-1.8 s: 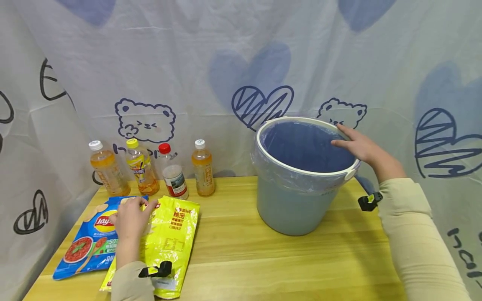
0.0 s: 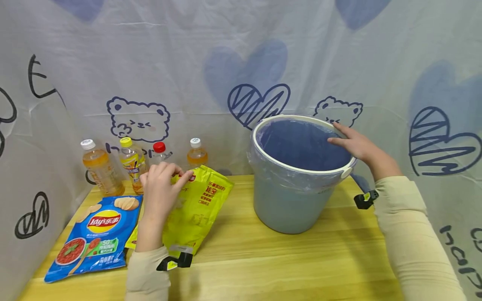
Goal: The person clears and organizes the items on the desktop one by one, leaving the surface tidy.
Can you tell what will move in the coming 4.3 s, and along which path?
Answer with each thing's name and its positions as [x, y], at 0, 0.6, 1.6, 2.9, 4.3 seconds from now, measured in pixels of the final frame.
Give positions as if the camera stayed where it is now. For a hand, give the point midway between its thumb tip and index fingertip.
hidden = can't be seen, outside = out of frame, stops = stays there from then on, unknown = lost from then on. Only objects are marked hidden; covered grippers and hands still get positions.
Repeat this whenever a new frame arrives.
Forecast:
yellow snack bag: [185, 212] [191, 190] [200, 164] [232, 121] [295, 84]
left hand: [189, 174] [193, 163] [201, 136] [225, 109] [269, 78]

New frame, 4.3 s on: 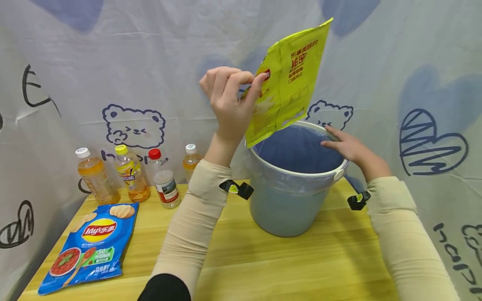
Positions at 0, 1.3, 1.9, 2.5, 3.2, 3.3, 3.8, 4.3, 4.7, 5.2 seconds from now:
yellow snack bag: [282, 88] [288, 139] hidden hidden hidden hidden hidden hidden hidden hidden
left hand: [258, 83] [255, 133] [253, 140] [238, 151] [215, 177] [212, 180] [185, 186] [153, 189] [135, 190] [114, 195]

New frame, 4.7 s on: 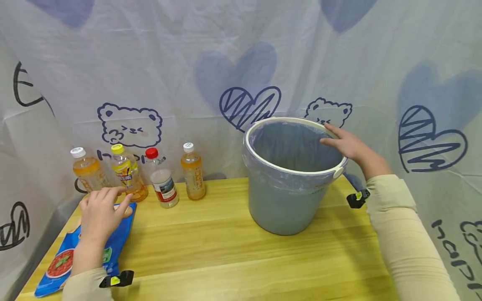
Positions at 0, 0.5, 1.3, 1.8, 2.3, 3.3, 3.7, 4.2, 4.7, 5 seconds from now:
blue Lay's chip bag: [84, 247] [84, 247] [84, 247] [90, 246] [96, 245] [111, 242] [116, 238] [120, 236] stops
left hand: [133, 191] [112, 196] [99, 211] [100, 214] [102, 215] [106, 214] [108, 208] [116, 200] [115, 195] [118, 193]

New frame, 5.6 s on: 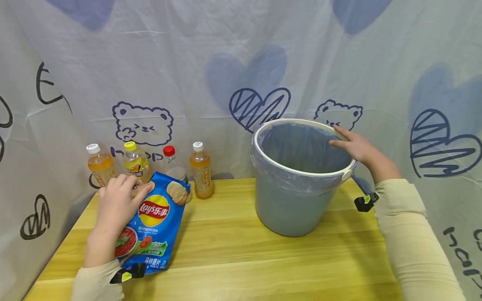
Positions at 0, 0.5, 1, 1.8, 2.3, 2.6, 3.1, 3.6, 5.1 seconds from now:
blue Lay's chip bag: [147, 226] [161, 211] [182, 199] [195, 177] [200, 174] [203, 163] [204, 159] [205, 152] [252, 117]
left hand: [150, 185] [170, 182] [186, 173] [200, 155] [204, 148] [205, 138] [207, 131] [206, 127] [218, 113]

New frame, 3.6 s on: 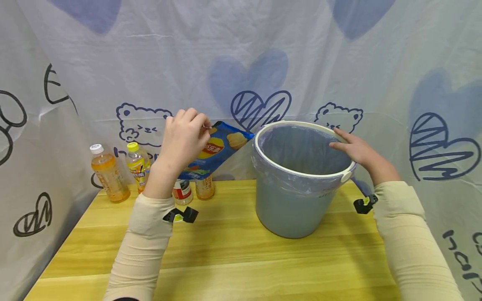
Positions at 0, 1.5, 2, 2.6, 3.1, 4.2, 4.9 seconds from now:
blue Lay's chip bag: [206, 153] [252, 119] [261, 144] [282, 156] [284, 158] hidden hidden
left hand: [208, 128] [220, 115] [234, 123] [250, 133] [254, 142] [241, 161] [216, 175]

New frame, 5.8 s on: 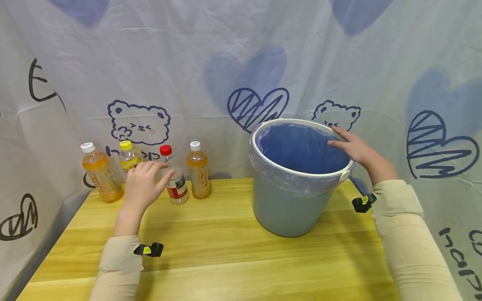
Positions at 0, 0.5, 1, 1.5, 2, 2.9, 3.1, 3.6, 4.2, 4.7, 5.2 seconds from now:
clear bottle with red cap: [174, 176] [174, 176] [174, 176] [174, 176] [178, 177] [181, 184] [184, 184] [192, 188] [204, 187] [213, 178] [222, 176]
left hand: [173, 169] [166, 165] [165, 161] [170, 159] [174, 160] [179, 167] [182, 169] [190, 171] [201, 171] [209, 166] [214, 161]

